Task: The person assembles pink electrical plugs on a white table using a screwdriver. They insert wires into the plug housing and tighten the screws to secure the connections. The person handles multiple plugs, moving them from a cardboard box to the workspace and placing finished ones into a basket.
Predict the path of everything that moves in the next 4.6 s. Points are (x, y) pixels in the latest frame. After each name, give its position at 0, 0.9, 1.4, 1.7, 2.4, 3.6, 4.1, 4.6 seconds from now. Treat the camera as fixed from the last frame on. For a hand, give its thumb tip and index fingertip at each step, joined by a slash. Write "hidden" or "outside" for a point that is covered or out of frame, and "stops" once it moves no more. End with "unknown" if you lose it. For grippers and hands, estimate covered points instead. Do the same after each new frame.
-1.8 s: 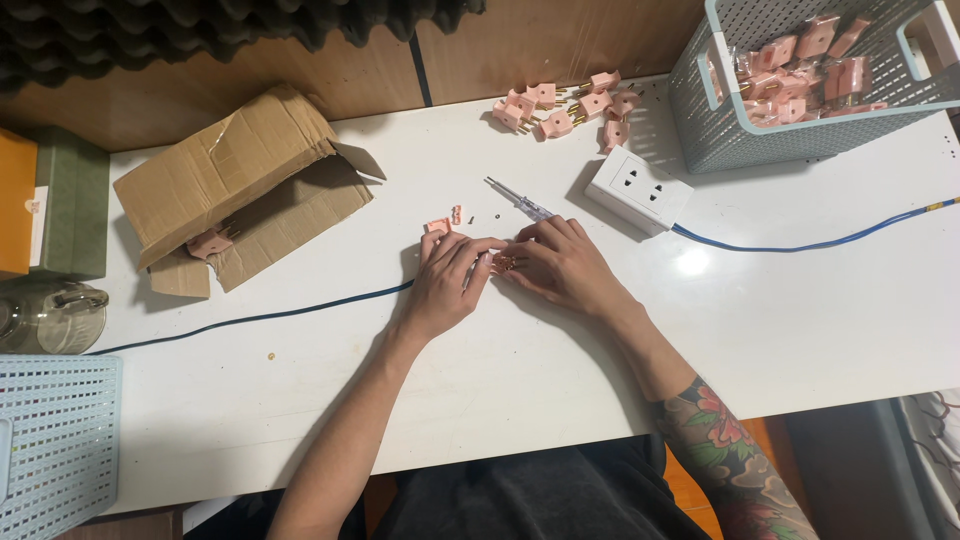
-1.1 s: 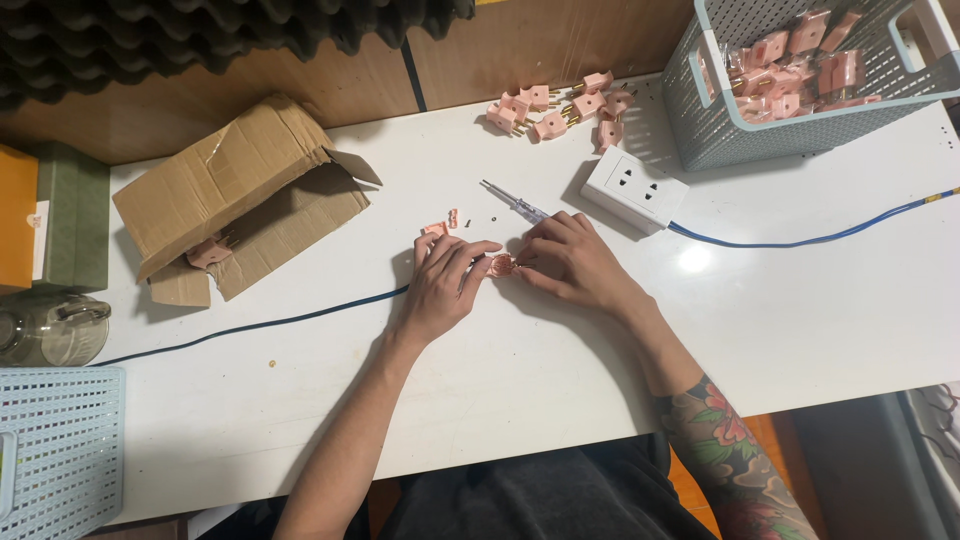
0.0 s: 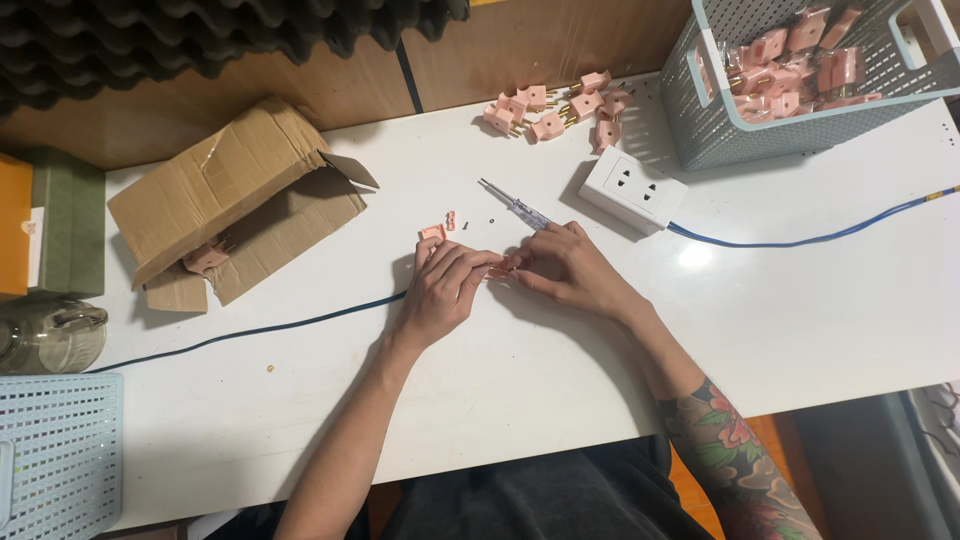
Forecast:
dark blue cable with stripped ends: (252, 332) (252, 330) (256, 331) (264, 297) (281, 293) stops
left hand: (489, 267)/(500, 256) (498, 272)/(493, 266) (424, 206)/(445, 186) (424, 173)/(440, 160) (511, 262)/(505, 232) (493, 255)/(506, 231) (499, 259)/(509, 234) (499, 262)/(505, 245)
right hand: (510, 280)/(515, 269) (504, 284)/(506, 271) (532, 237)/(535, 230) (532, 236)/(534, 227) (523, 257)/(511, 247) (520, 258)/(512, 252) (520, 260)/(510, 253) (515, 263)/(508, 256)

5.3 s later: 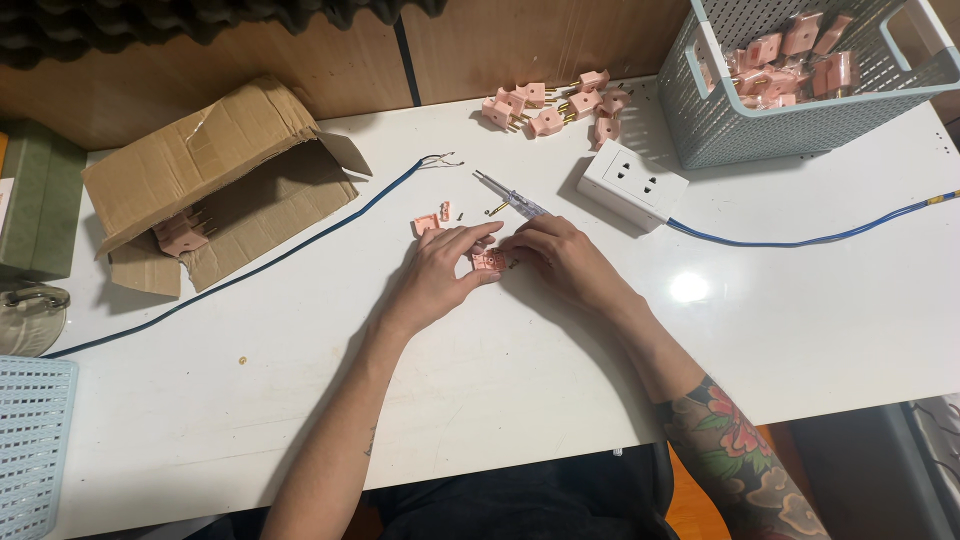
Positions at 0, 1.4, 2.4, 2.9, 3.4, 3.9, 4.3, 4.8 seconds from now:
clear-handled tester screwdriver: (511, 197) (511, 197) (511, 197) (511, 197) (516, 197) (516, 197) (589, 171) (515, 213)
left hand: (499, 277)/(501, 226) (492, 278)/(498, 221) (492, 276)/(499, 222) (489, 273)/(498, 218) (486, 252)/(483, 214) (500, 274)/(497, 222) (505, 274)/(496, 232) (505, 271)/(500, 246)
right hand: (511, 257)/(504, 250) (523, 248)/(516, 241) (516, 255)/(509, 251) (530, 232)/(530, 226) (537, 222)/(539, 208) (550, 226)/(556, 210) (592, 157)/(594, 147) (536, 196)/(516, 177)

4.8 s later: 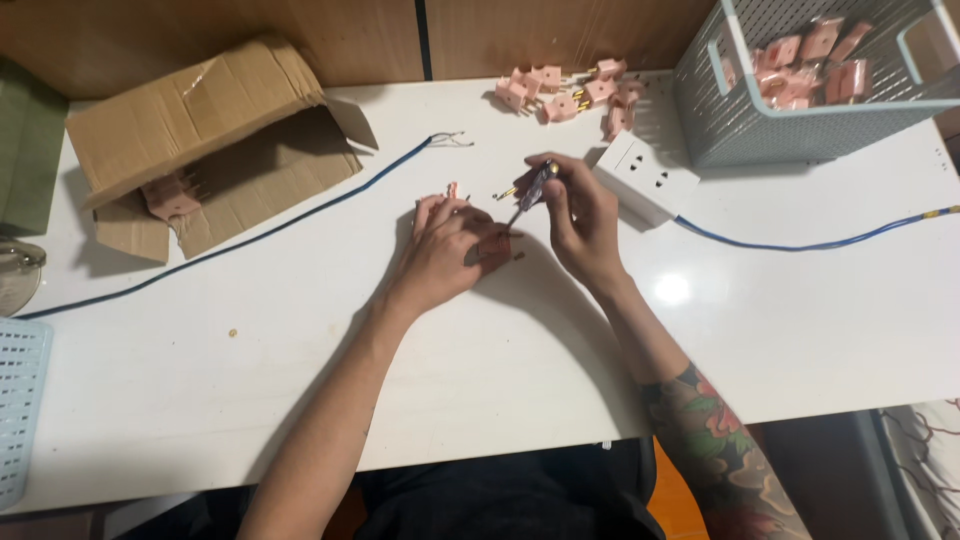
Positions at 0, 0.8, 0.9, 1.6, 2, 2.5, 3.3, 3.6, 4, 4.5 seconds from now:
clear-handled tester screwdriver: (530, 197) (523, 207) stops
right hand: (554, 180)/(534, 159) (541, 198)/(522, 176) (540, 198)/(522, 175) (532, 208)/(512, 185) (519, 210)/(521, 171) (517, 206)/(510, 177) (529, 203)/(506, 181) (524, 208)/(509, 179) (532, 205)/(508, 177) (515, 204)/(508, 171)

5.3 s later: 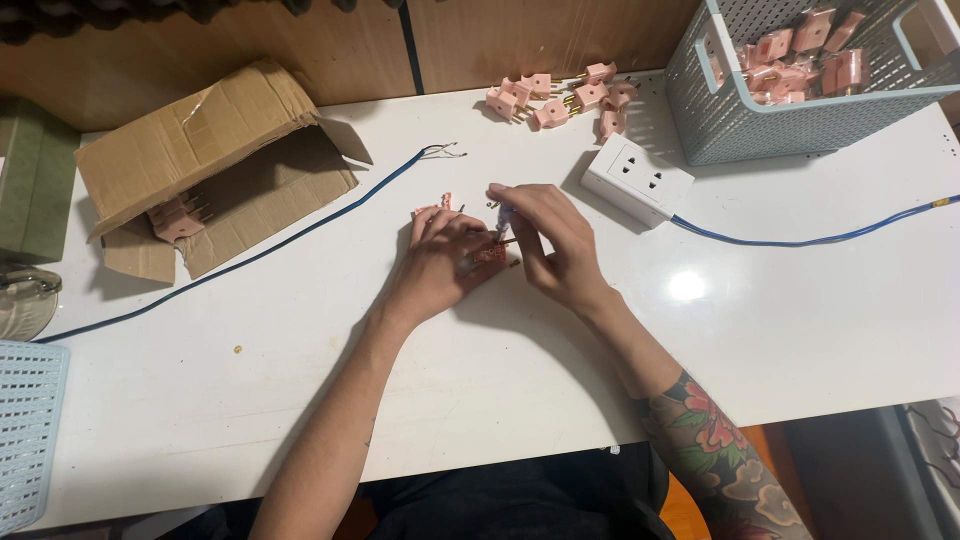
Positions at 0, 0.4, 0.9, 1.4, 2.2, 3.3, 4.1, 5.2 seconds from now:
clear-handled tester screwdriver: (504, 218) (506, 217) (507, 216) (504, 216) (507, 221) (509, 218) (512, 217) (575, 183)
right hand: (513, 213)/(491, 192) (518, 211)/(495, 185) (519, 211)/(496, 184) (506, 215)/(496, 184) (507, 217)/(496, 188) (504, 218)/(497, 182) (512, 213)/(496, 177) (544, 190)/(552, 167)

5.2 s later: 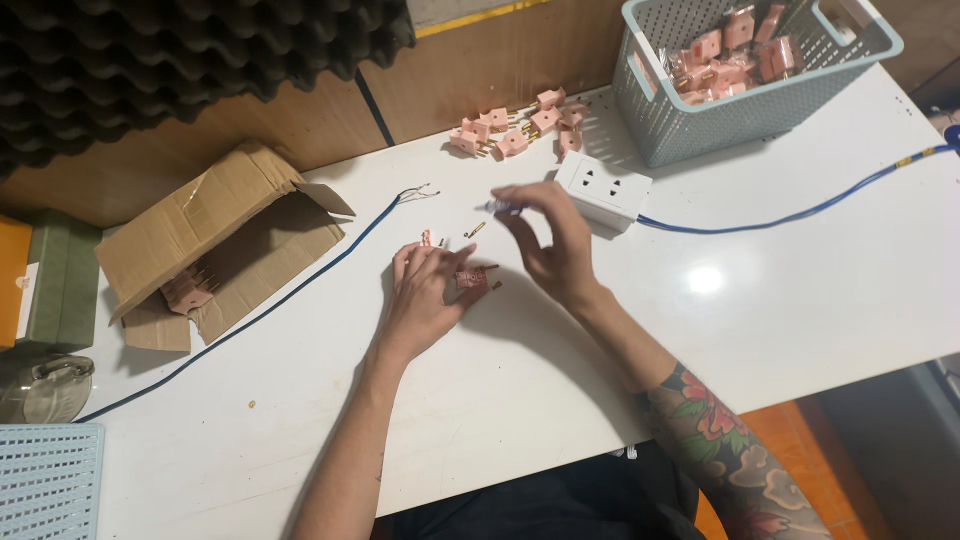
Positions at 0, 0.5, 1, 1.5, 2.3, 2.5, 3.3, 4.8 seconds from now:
brass plug pin: (477, 228) (477, 228) (479, 228) (480, 226) (463, 247) (463, 247) (476, 261) (479, 273)
small brass sleeve: (497, 285) (497, 285) (497, 285) (497, 282) (457, 252) (457, 251) hidden hidden
left hand: (490, 288)/(477, 256) (485, 292)/(476, 249) (493, 292)/(496, 278) (494, 283)/(493, 279) (455, 258)/(452, 240) (454, 258)/(456, 241) (469, 275)/(473, 250) (480, 287)/(474, 276)
right hand: (500, 214)/(499, 194) (525, 214)/(519, 191) (488, 235)/(481, 224) (488, 225)/(491, 220) (480, 251)/(473, 243) (480, 252)/(472, 244) (484, 278)/(481, 269) (489, 281)/(488, 277)

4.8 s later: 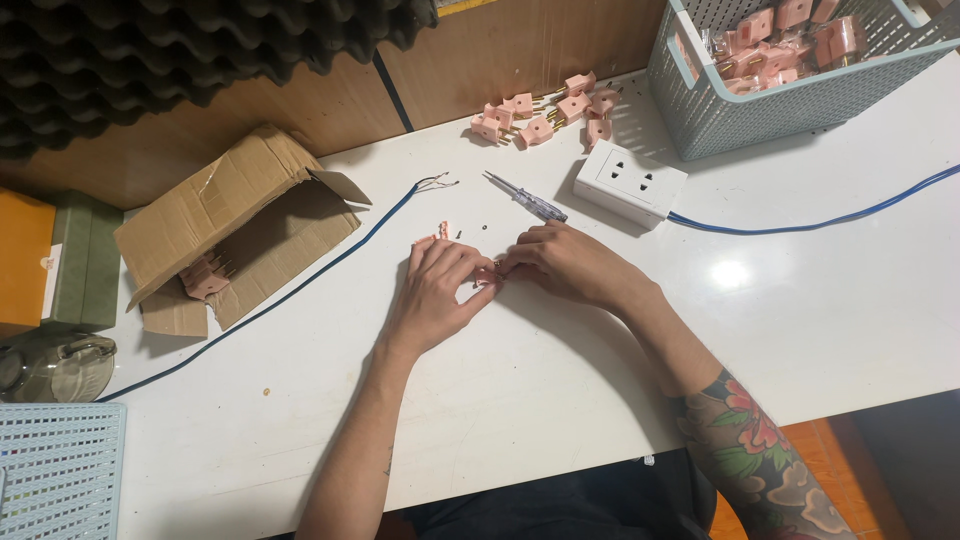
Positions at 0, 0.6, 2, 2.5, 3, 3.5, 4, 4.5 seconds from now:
clear-handled tester screwdriver: (525, 198) (525, 198) (502, 245) (513, 244) (509, 243) (492, 248) (494, 252) (485, 258)
right hand: (509, 278)/(508, 274) (509, 279)/(507, 274) (509, 241)/(490, 219) (516, 245)/(490, 223) (512, 245)/(483, 225) (506, 248)/(481, 224) (509, 248)/(482, 231) (496, 259)/(469, 235)

